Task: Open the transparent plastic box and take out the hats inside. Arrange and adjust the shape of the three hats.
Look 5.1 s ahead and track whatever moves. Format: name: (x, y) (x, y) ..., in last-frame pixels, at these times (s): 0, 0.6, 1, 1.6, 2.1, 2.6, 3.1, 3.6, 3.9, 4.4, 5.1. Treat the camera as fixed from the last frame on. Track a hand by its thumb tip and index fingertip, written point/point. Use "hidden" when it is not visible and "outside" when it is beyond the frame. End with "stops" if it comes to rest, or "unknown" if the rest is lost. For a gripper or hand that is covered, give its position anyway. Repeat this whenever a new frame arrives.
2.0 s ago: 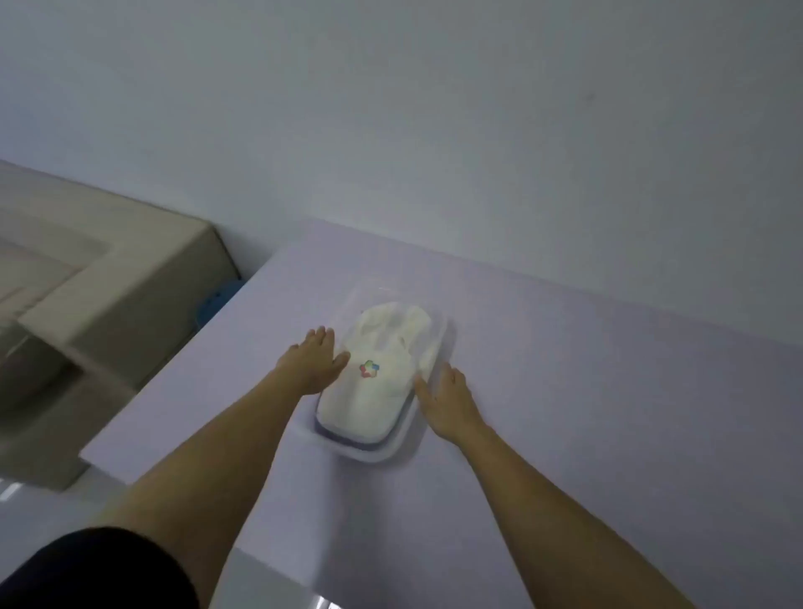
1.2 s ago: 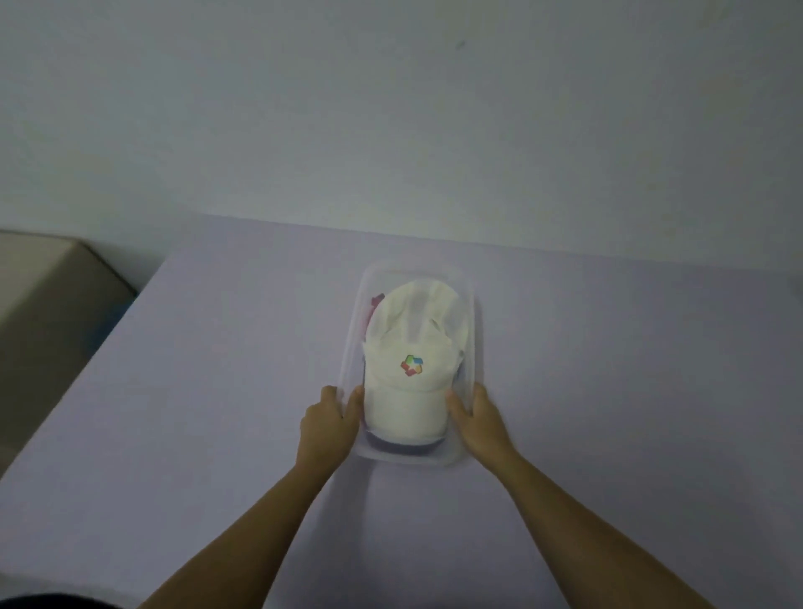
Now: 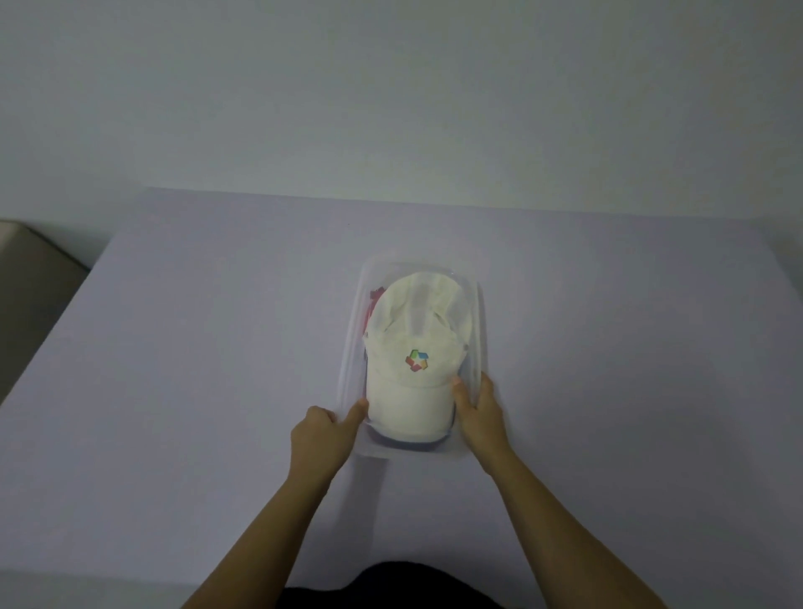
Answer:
transparent plastic lid: (413, 355) (415, 345) (264, 314) (299, 358) (292, 358) stops
white cap with colorful logo: (417, 357) (418, 356) (418, 356) (418, 356) (418, 356) (415, 350) (455, 271) (531, 284) (523, 262) stops
red cap with black patch: (373, 308) (370, 362) (370, 362) (370, 362) (370, 362) (370, 362) (370, 362) (370, 362) (370, 362) (370, 362) (413, 316)
left hand: (359, 398)/(337, 428) (368, 390)/(341, 373) (207, 371)/(195, 344) (244, 402)/(234, 390) (258, 373)/(224, 355) (356, 338)/(340, 319) (351, 338)/(340, 320) (347, 342)/(339, 322) (347, 341)/(337, 321) (349, 341)/(338, 321) (350, 309)/(354, 317)
right hand: (456, 376)/(471, 366) (491, 360)/(468, 364) (462, 423)/(482, 366) (469, 429)/(481, 359) (437, 412)/(464, 342) (415, 447)/(398, 348) (509, 326)/(486, 272) (558, 350)/(526, 309) (534, 326)/(511, 287) (409, 441)/(398, 351) (457, 365)/(418, 319)

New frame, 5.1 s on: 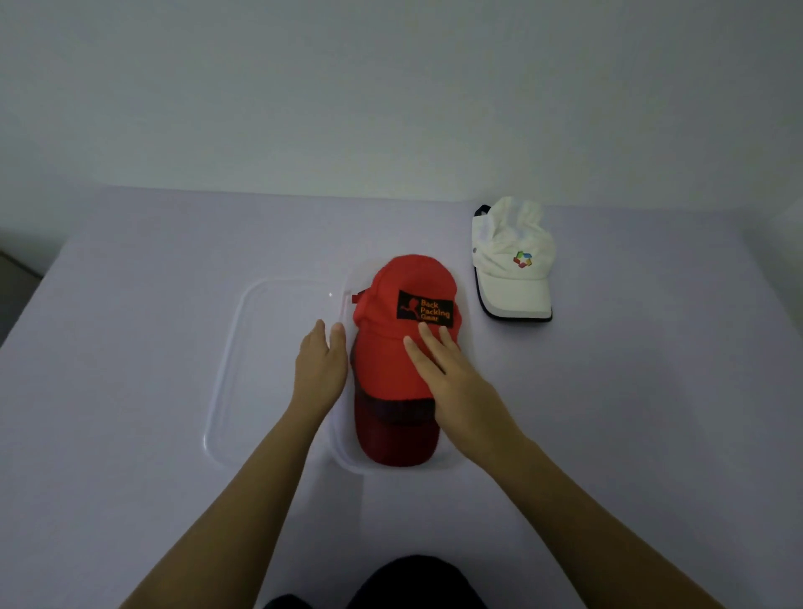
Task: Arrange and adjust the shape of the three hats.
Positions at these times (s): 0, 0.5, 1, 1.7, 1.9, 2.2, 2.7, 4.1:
red cap with black patch: (404, 325) (603, 305) (636, 399) (673, 390) stops
navy cap with maroon brim: (397, 424) (397, 424) (397, 424) (397, 424) (397, 424) (408, 382) (400, 376) (664, 442)
left hand: (339, 322)/(342, 328) (562, 275)/(590, 291) (655, 396)/(611, 372) (619, 362)/(595, 335) (525, 338)/(505, 308) (390, 355)/(378, 335) (399, 356)/(378, 344) (655, 338)/(634, 369)
right hand: (454, 379)/(412, 331) (642, 415)/(708, 360) (710, 487)/(718, 424) (681, 463)/(707, 396) (576, 434)/(576, 383) (433, 410)/(429, 359) (421, 384)/(435, 321) (710, 343)/(703, 378)

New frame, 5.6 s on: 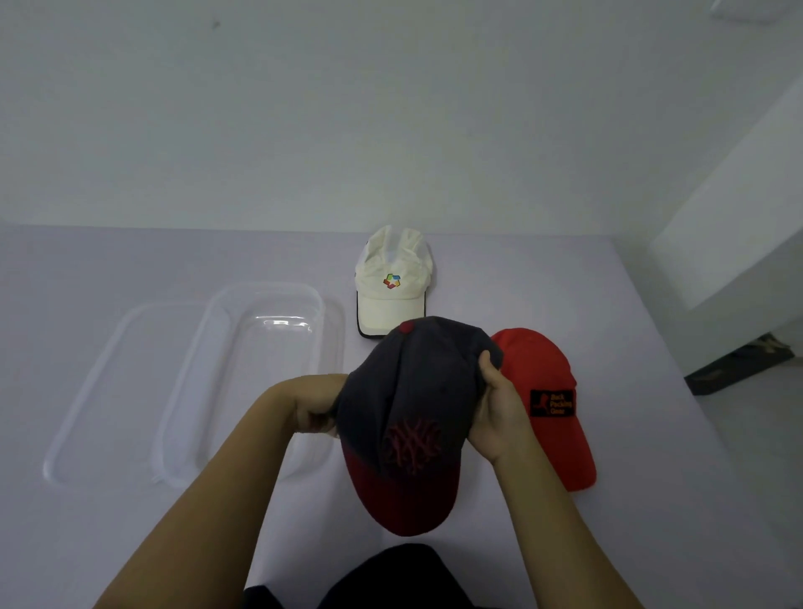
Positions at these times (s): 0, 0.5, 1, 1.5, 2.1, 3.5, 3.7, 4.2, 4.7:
navy cap with maroon brim: (410, 421) (411, 429) (422, 412) (408, 381) (417, 363) (387, 328) (411, 333) (415, 344) (411, 381)
left hand: (375, 398)/(384, 404) (339, 336)/(368, 345) (368, 362)/(392, 375) (358, 361)/(386, 360) (383, 381)/(403, 375) (341, 365)/(345, 326) (369, 370)/(376, 335) (362, 388)/(382, 335) (385, 427)/(387, 374)
right hand: (482, 353)/(453, 349) (485, 377)/(447, 381) (474, 371)/(446, 378) (454, 368)/(423, 369) (445, 362)/(418, 365) (452, 382)/(465, 341) (435, 371)/(455, 313) (459, 384)/(455, 324) (432, 410)/(452, 346)

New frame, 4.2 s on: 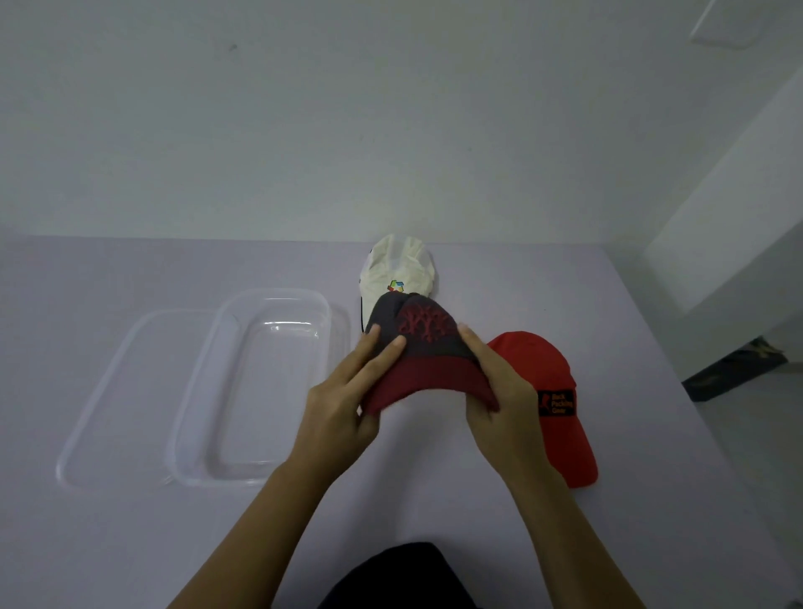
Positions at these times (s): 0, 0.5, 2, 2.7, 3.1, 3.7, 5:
red cap with black patch: (550, 402) (550, 402) (550, 402) (550, 402) (550, 402) (550, 402) (529, 403)
navy cap with maroon brim: (420, 344) (418, 379) (404, 431) (397, 431) (395, 432) (396, 431) (390, 428)
left hand: (374, 382)/(394, 331) (397, 419)/(398, 367) (367, 368)/(374, 379) (359, 368)/(366, 379) (358, 366)/(364, 377) (356, 355)/(360, 373) (500, 480)/(492, 424)
right hand: (465, 378)/(461, 321) (439, 405)/(458, 342) (420, 382)/(419, 381) (426, 366)/(423, 380) (423, 370)/(423, 381) (421, 361)/(419, 378) (563, 475)/(573, 428)

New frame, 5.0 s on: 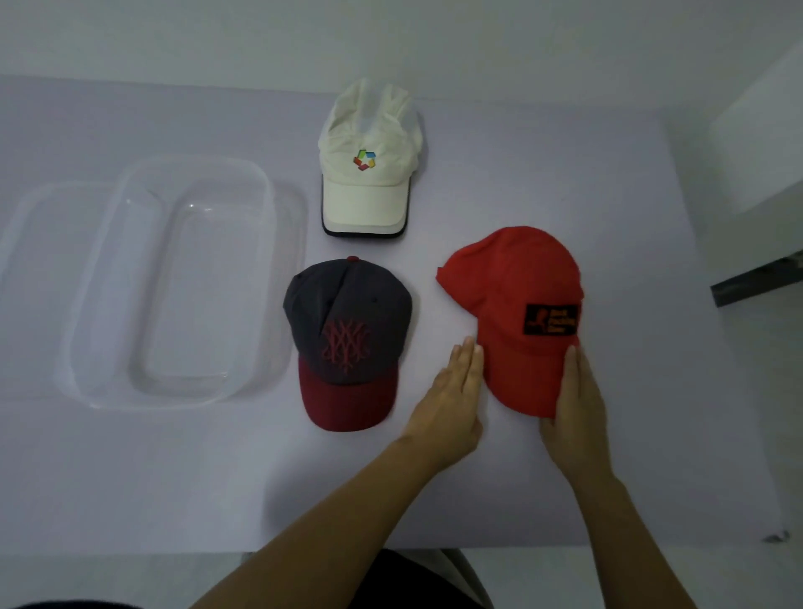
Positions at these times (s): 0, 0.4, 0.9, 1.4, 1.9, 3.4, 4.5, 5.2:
red cap with black patch: (523, 316) (525, 313) (534, 310) (568, 297) (495, 328) (500, 347) (498, 351) (494, 350)
left hand: (474, 406)/(473, 343) (494, 378)/(495, 325) (516, 364)/(494, 297) (454, 358)/(459, 254) (485, 229)/(497, 229) (455, 267)/(460, 291) (469, 273)/(467, 288) (468, 261)/(464, 280)
right hand: (550, 401)/(573, 350) (557, 377)/(580, 330) (539, 373)/(563, 323) (587, 382)/(622, 312) (571, 409)/(579, 331) (540, 272)/(538, 297) (526, 277)/(525, 296) (526, 270)/(527, 292)

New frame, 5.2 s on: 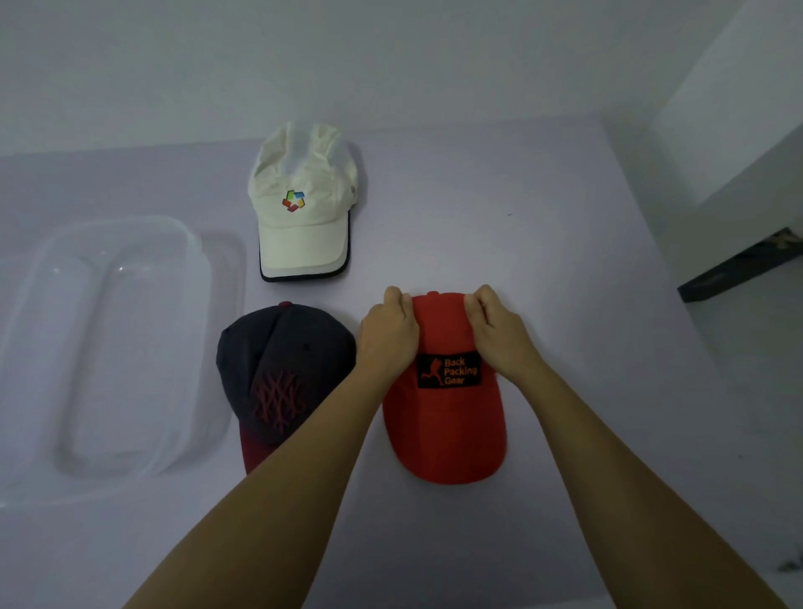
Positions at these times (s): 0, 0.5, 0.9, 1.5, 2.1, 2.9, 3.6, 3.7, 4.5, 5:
white cap with colorful logo: (302, 202) (302, 202) (302, 202) (302, 202) (302, 202) (286, 181) (257, 167) (262, 169) (188, 223) (226, 242)
red cap with black patch: (444, 384) (442, 384) (445, 389) (433, 366) stops
left hand: (405, 292)/(405, 313) (409, 289)/(407, 309) (408, 293)/(404, 313) (389, 269)/(391, 296) (256, 248)/(263, 214) (255, 244)/(225, 180) (222, 232)/(193, 169) (237, 255)/(184, 171) (51, 104)/(92, 128) (104, 125)/(146, 155)
right hand: (467, 294)/(473, 317) (475, 294)/(476, 322) (474, 297)/(477, 325) (472, 271)/(463, 273) (336, 255)/(335, 205) (304, 238)/(319, 179) (242, 244)/(282, 154) (263, 248)/(301, 147) (307, 261)/(234, 147) (219, 119)/(235, 164)

